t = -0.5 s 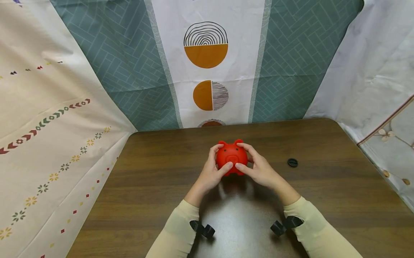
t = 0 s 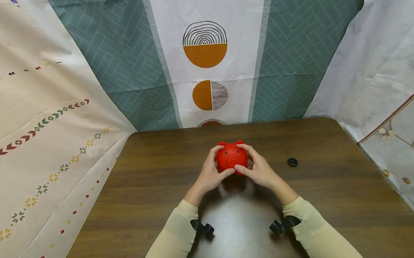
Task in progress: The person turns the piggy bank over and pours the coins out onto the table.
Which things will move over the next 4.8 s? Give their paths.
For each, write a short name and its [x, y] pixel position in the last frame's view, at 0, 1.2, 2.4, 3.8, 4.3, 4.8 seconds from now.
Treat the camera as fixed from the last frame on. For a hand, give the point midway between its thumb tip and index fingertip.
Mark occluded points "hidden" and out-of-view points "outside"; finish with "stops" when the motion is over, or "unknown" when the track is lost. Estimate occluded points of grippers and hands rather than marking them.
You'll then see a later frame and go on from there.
red piggy bank: [232, 158] [232, 151] [232, 150] [232, 153] [231, 147] [231, 152]

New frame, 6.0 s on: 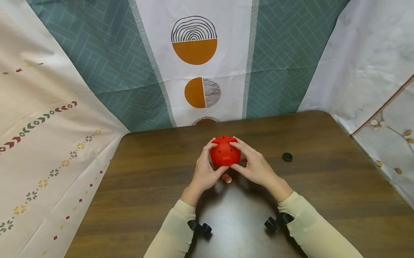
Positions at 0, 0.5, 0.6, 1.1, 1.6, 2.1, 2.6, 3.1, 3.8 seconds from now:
red piggy bank: [225, 151] [225, 150] [225, 151] [223, 148] [220, 149] [213, 149] [203, 152] [196, 157] [194, 159]
left hand: [221, 156] [221, 156] [221, 157] [218, 154] [214, 152] [206, 149] [196, 154] [189, 160] [188, 163]
right hand: [229, 156] [229, 156] [229, 156] [230, 153] [229, 150] [220, 149] [209, 153] [202, 158] [200, 161]

